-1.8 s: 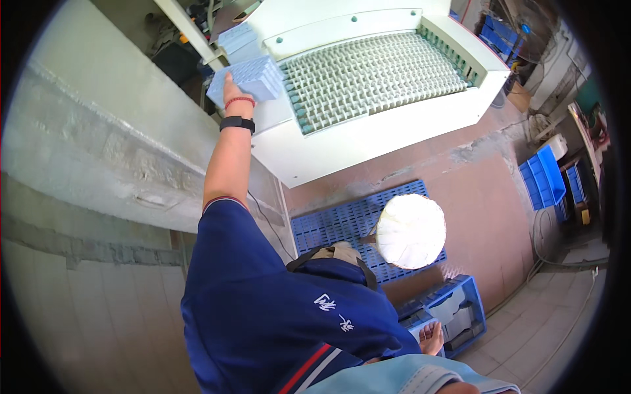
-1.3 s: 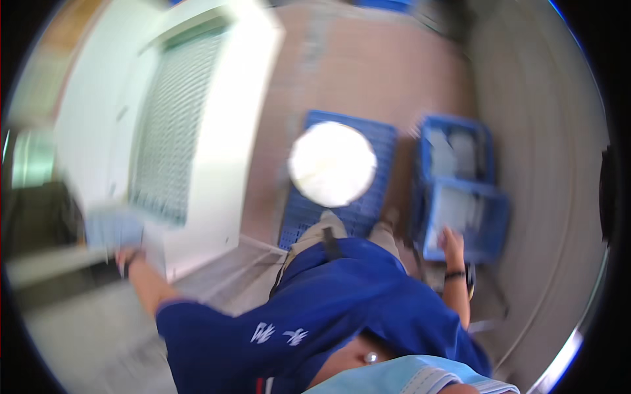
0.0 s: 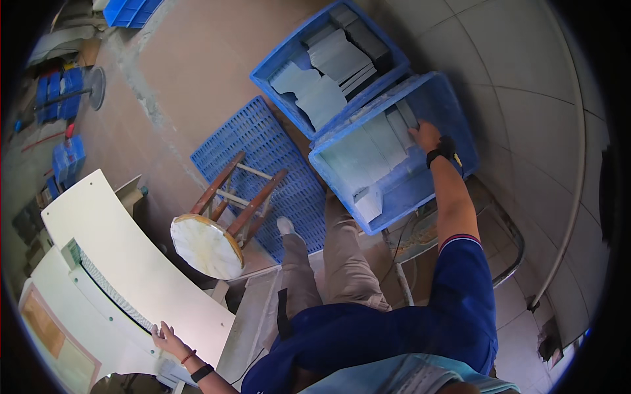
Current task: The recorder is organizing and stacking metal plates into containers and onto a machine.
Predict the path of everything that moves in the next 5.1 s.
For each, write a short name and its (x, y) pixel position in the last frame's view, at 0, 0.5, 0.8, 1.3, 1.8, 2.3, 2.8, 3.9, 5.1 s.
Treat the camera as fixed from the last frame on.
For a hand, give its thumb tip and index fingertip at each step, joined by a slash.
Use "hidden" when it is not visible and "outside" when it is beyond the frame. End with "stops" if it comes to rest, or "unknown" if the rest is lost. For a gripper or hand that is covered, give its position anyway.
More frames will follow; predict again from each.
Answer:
stack of wide slotted metal plates: (398, 126) (398, 126) (398, 126) (402, 125) (409, 120) (409, 114) (416, 138) (276, 264) (279, 260)
stack of dark shiny metal plates: (407, 115) (429, 104) (428, 103) (434, 109) stops
left hand: (160, 322)/(155, 324) (175, 310)/(170, 308) (185, 304)/(180, 301) (192, 297)/(188, 294) (201, 291)/(198, 287) (210, 295)/(207, 291) (217, 284)/(210, 278) (263, 267)/(265, 244) (266, 265)/(268, 242)
right hand: (411, 130)/(419, 122) (435, 118)/(440, 115) (427, 119)/(436, 109) (402, 140)/(412, 124) (410, 132)/(420, 123) (413, 126)/(422, 115) (418, 149)/(433, 144) (431, 123)/(445, 119) (374, 207)/(385, 187)

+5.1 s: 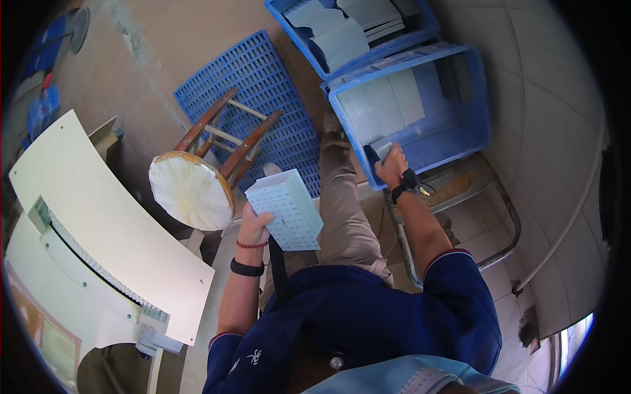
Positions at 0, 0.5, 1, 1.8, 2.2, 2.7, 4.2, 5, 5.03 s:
stack of wide slotted metal plates: (286, 210) (279, 220) (208, 235) (120, 235) (152, 291) (133, 290) (70, 242) (39, 246) (36, 243)
small stack of slotted metal plates: (380, 155) (383, 148) (408, 158) outside hidden hidden (29, 226) (19, 242) (19, 242)
left hand: (271, 216)/(271, 188) (260, 227)/(262, 196) (174, 264)/(180, 228) (108, 263)/(109, 240) (151, 315)/(150, 297) (140, 314)/(141, 295) (75, 264)/(86, 259) (35, 270)/(38, 264) (32, 267)/(35, 260)
right hand: (380, 161)/(394, 143) (382, 158)/(396, 146) (411, 164)/(428, 149) outside unknown

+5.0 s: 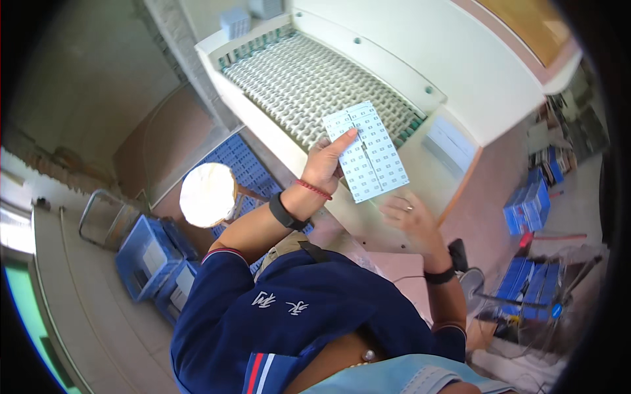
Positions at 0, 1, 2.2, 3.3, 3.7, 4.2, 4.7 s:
stack of wide slotted metal plates: (366, 151) (436, 170) (447, 143) stops
left hand: (351, 132)/(355, 134) (412, 145)/(414, 127) (222, 299)/(231, 301) (205, 370)/(211, 370) (199, 367)/(205, 367) (193, 370)/(199, 371) (210, 392)/(216, 392)
right hand: (415, 210)/(408, 189) (457, 174)/(445, 157) (518, 180)/(517, 189) (188, 258)/(195, 258) (165, 262)/(170, 262) (143, 277)/(149, 276) (145, 290)/(150, 278)

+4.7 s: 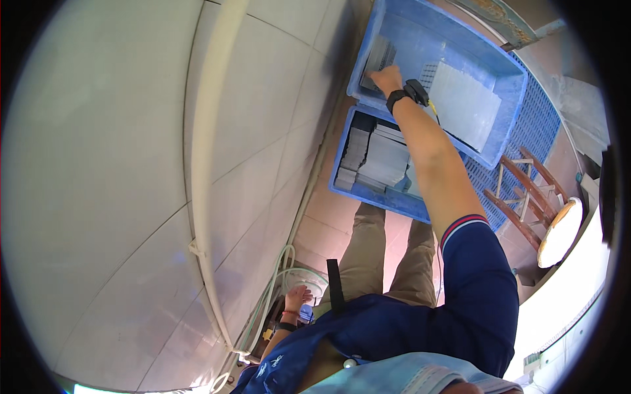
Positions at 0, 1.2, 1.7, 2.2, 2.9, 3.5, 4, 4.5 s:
stack of dark shiny metal plates: (378, 65) (426, 81) (425, 291) (506, 341) (510, 385) (530, 374) (524, 389) hidden
left hand: (302, 285)/(306, 287) (301, 262)/(305, 263) (417, 286)/(425, 259) (508, 343)/(520, 325) (509, 352)/(517, 343) (509, 347)/(512, 343) (481, 331)/(479, 326) (390, 295)/(389, 289)
right hand: (365, 72)/(392, 68) (428, 98)/(431, 84) (429, 296)/(432, 263) (488, 369)/(508, 337) outside/(503, 389) (514, 383)/(520, 385) outside (543, 315)/(540, 310)

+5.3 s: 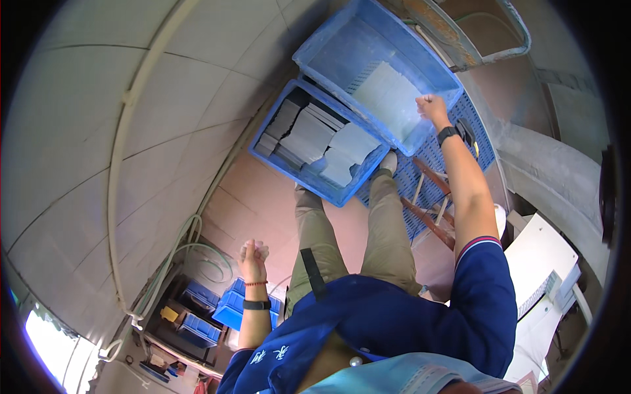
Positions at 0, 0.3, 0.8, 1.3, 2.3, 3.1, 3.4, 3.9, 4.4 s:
stack of long perforated metal plates: (373, 84) (373, 84) (373, 84) (373, 84) (366, 82) (380, 71) (408, 99) (347, 189) (331, 206)
left hand: (250, 241)/(252, 242) (273, 248)/(275, 248) (290, 249)/(291, 249) (294, 247)/(296, 247) (297, 242)/(298, 242) (289, 235)/(290, 235) (320, 190)/(313, 178) (331, 188)/(335, 176) (317, 214)/(324, 192)
right hand: (416, 99)/(418, 102) (402, 90)/(400, 76) (389, 89)/(373, 73) (390, 91)/(369, 72) (374, 75)/(359, 67) (399, 76)/(384, 60) (415, 117)/(412, 95) (359, 202)/(350, 186) (388, 93)/(388, 90)

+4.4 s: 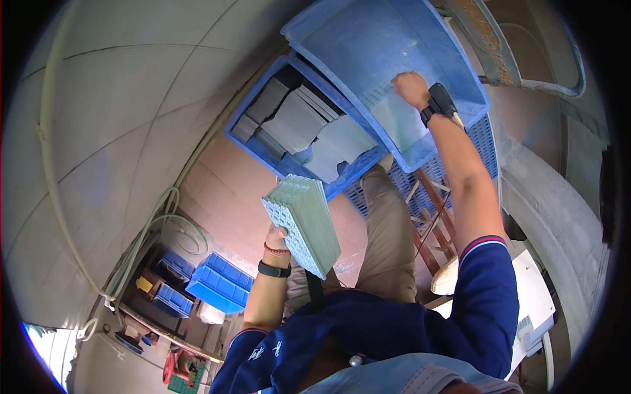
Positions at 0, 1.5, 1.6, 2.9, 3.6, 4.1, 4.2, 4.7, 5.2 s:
stack of long perforated metal plates: (301, 225) (297, 225) (297, 223) (310, 298) (365, 354) (380, 393) (382, 390) (393, 390) outside
thin stack of long metal plates: (390, 98) (421, 62) (427, 64) (363, 263) (387, 327) (401, 358) (405, 356) (413, 361) (407, 375)
left hand: (283, 231)/(296, 201) (273, 226)/(291, 200) (272, 225)/(290, 198) (308, 293)/(341, 274) (384, 363)/(401, 342) outside/(423, 374) (408, 389)/(426, 372) (425, 388)/(435, 375) (426, 389)/(428, 386)
right hand: (396, 88)/(397, 84) (435, 74)/(433, 65) (440, 77)/(442, 68) (367, 317)/(385, 286) (378, 374)/(412, 353) outside/(388, 392) outside/(377, 390) outside/(370, 391) outside

